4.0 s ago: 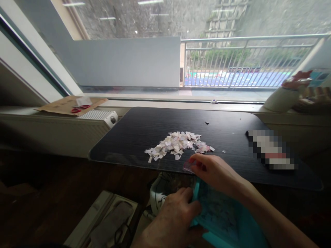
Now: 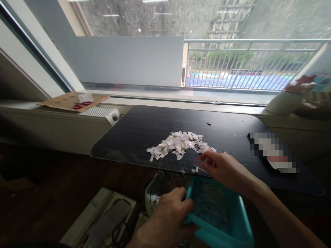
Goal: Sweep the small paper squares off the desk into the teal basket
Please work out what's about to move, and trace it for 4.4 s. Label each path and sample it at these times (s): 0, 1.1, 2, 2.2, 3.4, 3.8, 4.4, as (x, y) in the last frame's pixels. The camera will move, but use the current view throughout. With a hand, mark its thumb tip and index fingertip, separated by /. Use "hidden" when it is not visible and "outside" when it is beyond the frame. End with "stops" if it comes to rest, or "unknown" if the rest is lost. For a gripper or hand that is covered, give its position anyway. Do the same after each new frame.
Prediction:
teal plastic basket: (217, 210) (221, 211) (198, 203) (196, 205) hidden hidden (236, 209)
clear pink plastic scraper: (201, 163) (196, 168) (208, 172) (219, 152) (220, 161) (219, 159) (215, 160)
left hand: (194, 229)/(190, 217) (197, 230)/(193, 215) (175, 215)/(175, 214) (170, 221)/(173, 217) unknown
right hand: (202, 163)/(200, 164) (200, 168)/(195, 167) (215, 173)/(209, 171) (222, 155)/(218, 151) (225, 164)/(222, 162) (227, 166)/(222, 164) (222, 166)/(216, 166)

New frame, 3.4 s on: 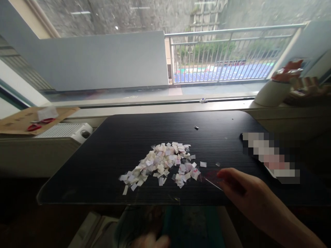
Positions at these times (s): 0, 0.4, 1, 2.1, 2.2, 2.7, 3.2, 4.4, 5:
teal plastic basket: hidden hidden (239, 239) hidden hidden (214, 236) hidden (191, 239) (193, 237)
clear pink plastic scraper: (213, 179) (212, 177) (207, 181) (194, 183) (197, 183) (192, 181) (208, 182) (199, 200) (187, 188)
right hand: (220, 183)/(216, 179) (222, 186)/(215, 182) (216, 190)/(209, 189) (202, 185)/(196, 186) (203, 186)/(197, 186) (200, 185)/(198, 187) (212, 185)/(210, 182) (213, 204)/(213, 211) (194, 188)/(194, 191)

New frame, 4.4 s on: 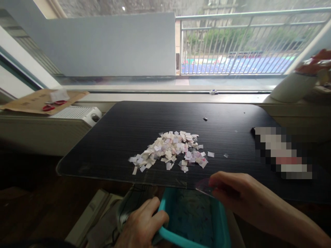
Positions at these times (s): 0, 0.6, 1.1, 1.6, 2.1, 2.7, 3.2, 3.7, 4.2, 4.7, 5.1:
teal plastic basket: (193, 218) (195, 218) (197, 218) (198, 219) (198, 220) (198, 220) (200, 220) stops
clear pink plastic scraper: (205, 186) (194, 173) (196, 171) (192, 168) (207, 171) (193, 168) (211, 171) (210, 178) (218, 182) (213, 178) (205, 168)
left hand: (165, 232)/(164, 231) (167, 236)/(164, 234) (167, 236)/(166, 233) (167, 234)/(166, 233) (168, 235)/(168, 233) (166, 236)/(167, 235) (167, 235)/(170, 232) (167, 237)/(169, 233) (171, 239)/(170, 233) (168, 241)/(169, 240) (167, 243)/(168, 241)
right hand: (219, 190)/(218, 196) (201, 174)/(200, 177) (204, 176)/(205, 180) (199, 173)/(200, 178) (214, 176)/(214, 179) (202, 169)/(203, 174) (214, 175)/(218, 181) (213, 180)/(216, 187) (225, 185)/(227, 191) (223, 186)/(224, 191) (209, 171)/(212, 178)

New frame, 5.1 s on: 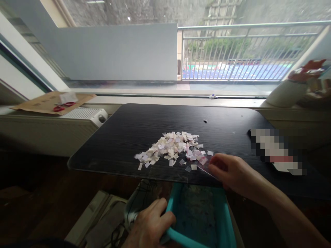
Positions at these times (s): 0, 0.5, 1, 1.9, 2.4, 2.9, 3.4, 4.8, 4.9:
teal plastic basket: (199, 216) (202, 215) (200, 216) (202, 217) (207, 214) (220, 217) (223, 222) (218, 224) (219, 224)
clear pink plastic scraper: (205, 165) (191, 170) (186, 168) (219, 195) (196, 169) (187, 161) (189, 177) (186, 171) (184, 172)
left hand: (169, 235)/(170, 232) (171, 233)/(169, 229) (171, 234)/(170, 229) (169, 233)/(173, 231) (180, 238)/(176, 229) (196, 244)/(187, 229) outside/(190, 233) (192, 247)/(186, 230) (192, 247)/(186, 231)
right hand: (208, 167)/(211, 175) (196, 169)/(201, 178) (192, 167)/(198, 175) (225, 195)/(236, 207) (203, 169)/(206, 175) (194, 165)/(195, 169) (199, 179)/(199, 185) (192, 174)/(192, 177) (192, 176)/(192, 180)

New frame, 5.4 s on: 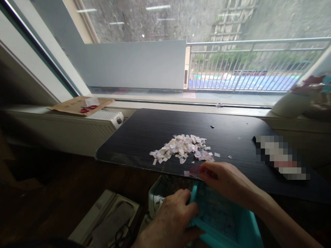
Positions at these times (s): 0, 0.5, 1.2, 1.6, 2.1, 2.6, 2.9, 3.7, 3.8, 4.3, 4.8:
teal plastic basket: (224, 216) (220, 214) (197, 208) (199, 208) (200, 209) (202, 211) (203, 211) (207, 211) (206, 212) (206, 212) (234, 226)
clear pink plastic scraper: (196, 172) (200, 162) (205, 178) (220, 160) (224, 174) (222, 168) (227, 169) (224, 173) (227, 171) (216, 172) (216, 174)
left hand: (198, 232)/(194, 218) (195, 229)/(192, 219) (169, 220)/(172, 218) (175, 220)/(174, 218) (178, 223)/(176, 220) (181, 224)/(177, 220) (181, 224)/(178, 220) (183, 227)/(181, 224) (183, 227)/(181, 223) (182, 226)/(182, 223) (201, 240)/(199, 240)
right hand: (205, 170)/(205, 175) (204, 166)/(204, 170) (215, 180)/(216, 185) (224, 164)/(226, 166) (226, 173)/(230, 178) (228, 170)/(232, 176) (231, 170)/(236, 177) (231, 172)/(234, 180) (231, 172)/(235, 180) (220, 172)/(225, 178) (220, 172)/(226, 179)

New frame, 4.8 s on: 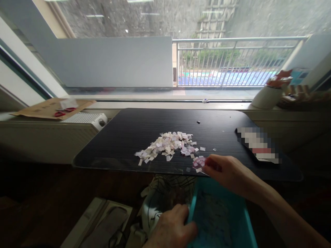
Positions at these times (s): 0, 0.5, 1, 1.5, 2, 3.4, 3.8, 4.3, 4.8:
teal plastic basket: (220, 215) (230, 218) (228, 216) (224, 214) (200, 210) (197, 209) (197, 208) (196, 207) (218, 208)
clear pink plastic scraper: (201, 168) (192, 173) (194, 174) (202, 165) (212, 169) (210, 165) (200, 156) (205, 174) (224, 146)
left hand: (190, 233)/(188, 234) (198, 233)/(195, 231) (204, 247)/(195, 228) (198, 240)/(191, 226) (172, 224)/(172, 223) (172, 223)/(170, 222) (168, 223)/(169, 222) (170, 221)/(170, 221) (192, 220)/(192, 214)
right hand: (205, 166)/(210, 172) (200, 172)/(206, 178) (199, 173)/(205, 178) (207, 169)/(211, 172) (214, 166)/(218, 171) (216, 165)/(220, 170) (206, 158)/(210, 162) (212, 174)/(215, 179) (230, 150)/(230, 153)

